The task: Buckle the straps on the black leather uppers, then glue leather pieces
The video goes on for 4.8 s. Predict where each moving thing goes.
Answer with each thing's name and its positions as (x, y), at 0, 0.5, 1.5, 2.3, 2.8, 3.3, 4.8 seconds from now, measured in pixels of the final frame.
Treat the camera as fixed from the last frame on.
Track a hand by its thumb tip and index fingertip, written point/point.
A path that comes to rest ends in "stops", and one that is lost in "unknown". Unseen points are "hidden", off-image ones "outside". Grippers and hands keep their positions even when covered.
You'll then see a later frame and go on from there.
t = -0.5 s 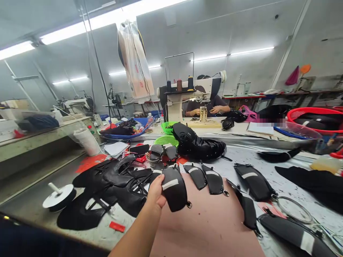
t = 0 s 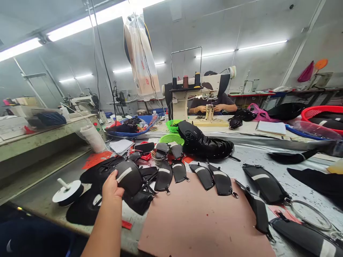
black leather piece with white strip and buckle: (129, 178) (162, 174) hidden hidden hidden hidden hidden
black leather piece with white strip and buckle: (265, 183) (265, 183) (272, 164) (314, 182) (313, 211) (324, 219) hidden
left hand: (119, 170)/(121, 167) (155, 164)/(158, 161) (292, 168)/(280, 164) (305, 175)/(306, 171) (307, 200)/(306, 188) (308, 200)/(318, 196) unknown

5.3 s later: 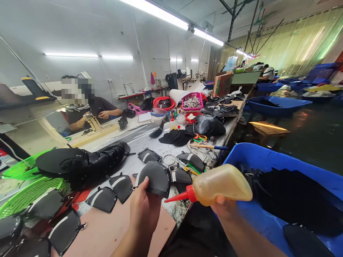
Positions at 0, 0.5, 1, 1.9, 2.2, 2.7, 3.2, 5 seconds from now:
glue squeeze bottle with red nozzle: (220, 186) (230, 168) (217, 169) (219, 172) (221, 175) (224, 179) (260, 163) (250, 165)
black leather piece with white strip and buckle: (154, 179) (156, 203) (160, 217) (158, 206) (158, 203) (157, 201) (167, 185) hidden
left hand: (148, 176)/(149, 166) (157, 190)/(157, 181) (165, 199)/(166, 195) (159, 188)/(160, 182) (158, 185)/(160, 179) (158, 184)/(159, 178) (160, 174)/(160, 171) (145, 152)/(139, 154)
right hand: (217, 197)/(217, 177) (228, 178)/(231, 161) (210, 180)/(214, 161) (215, 179)/(216, 168) (215, 181)/(216, 170) (216, 186)/(219, 172) (262, 165)/(252, 157) (253, 164)/(246, 161)

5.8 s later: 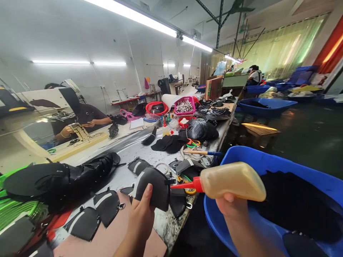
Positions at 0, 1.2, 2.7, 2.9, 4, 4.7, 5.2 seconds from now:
glue squeeze bottle with red nozzle: (230, 182) (230, 186) (235, 193) (233, 184) (229, 182) (231, 189) (231, 194)
black leather piece with white strip and buckle: (153, 188) (154, 201) (155, 198) (152, 223) (158, 243) (156, 234) (156, 221)
left hand: (154, 201)/(148, 185) (148, 194)/(149, 188) (156, 204)/(156, 184) (153, 211)/(157, 192) (152, 236)/(165, 209) (151, 226)/(162, 200) (151, 212)/(156, 188)
right hand: (227, 196)/(231, 175) (225, 197)/(225, 180) (238, 209)/(235, 182) (232, 196)/(233, 176) (224, 194)/(221, 175) (231, 198)/(228, 181) (227, 201)/(229, 181)

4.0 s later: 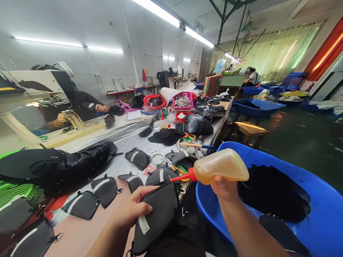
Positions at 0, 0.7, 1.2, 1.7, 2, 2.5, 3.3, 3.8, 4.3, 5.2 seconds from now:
glue squeeze bottle with red nozzle: (220, 167) (222, 171) (221, 175) (222, 183) (222, 185) (226, 170) (233, 168) (227, 165) (225, 164) (221, 163)
black leather piece with white strip and buckle: (155, 216) (153, 210) (153, 201) (153, 198) (154, 197) (111, 236) hidden hidden hidden hidden
black leather piece with white strip and buckle: (138, 158) (138, 158) (138, 158) (138, 158) (138, 158) (138, 158) (159, 153) (161, 151) (161, 151) (155, 153)
left hand: (151, 210)/(162, 190) (150, 202)/(159, 183) (150, 191)/(154, 173) (150, 189)/(154, 170) (151, 187)/(155, 169) (101, 221)/(102, 217) (148, 145)/(150, 146) (143, 144)/(141, 143) (161, 152)/(159, 152) (141, 154)/(136, 157)
right hand: (215, 176)/(213, 161) (221, 178)/(219, 166) (218, 181)/(220, 165) (217, 189)/(216, 177) (215, 193)/(216, 179) (229, 172)/(221, 163) (237, 166)/(228, 162) (231, 163)/(224, 162) (229, 162)/(221, 161) (223, 161)/(217, 160)

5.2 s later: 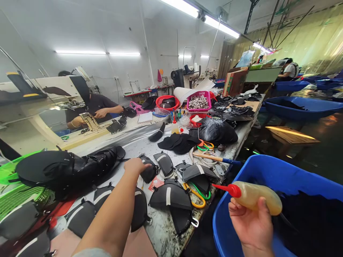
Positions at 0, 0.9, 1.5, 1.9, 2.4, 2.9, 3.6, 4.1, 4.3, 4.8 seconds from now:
glue squeeze bottle with red nozzle: (256, 198) (253, 201) (298, 247) (274, 249) (270, 242) (261, 233) outside outside outside (266, 240)
black leather piece with white strip and buckle: (147, 168) (130, 163) (133, 243) outside outside outside outside outside outside outside
left hand: (148, 163)/(142, 165) (130, 162)/(134, 162) (139, 212)/(139, 193) (134, 229)/(135, 196) (140, 230)/(142, 205) (140, 233)/(142, 204) (136, 229)/(144, 218) (137, 226)/(143, 212) (136, 223)/(142, 204) outside/(149, 213)
right hand: (262, 198)/(248, 189) (261, 205)/(247, 189) outside/(284, 216) outside/(260, 226) outside/(257, 214) (258, 255)/(253, 202) outside/(251, 227) outside/(244, 243) outside/(237, 240) outside/(254, 220)

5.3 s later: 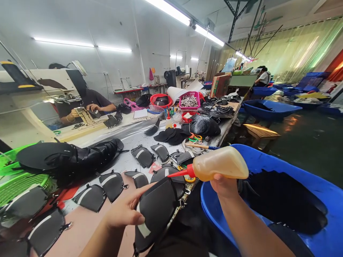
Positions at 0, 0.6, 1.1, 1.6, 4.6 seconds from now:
glue squeeze bottle with red nozzle: (219, 165) (222, 169) (221, 171) (224, 179) (195, 175)
black leather piece with white strip and buckle: (155, 212) (155, 211) (153, 203) (151, 197) hidden
left hand: (144, 221)/(159, 186) (142, 218)/(160, 182) (145, 208)/(157, 174) (144, 203)/(154, 172) outside/(23, 250)
right hand: (215, 174)/(214, 161) (220, 177)/(219, 166) (217, 179)/(218, 166) (218, 186)/(221, 168) (195, 173)/(190, 171)

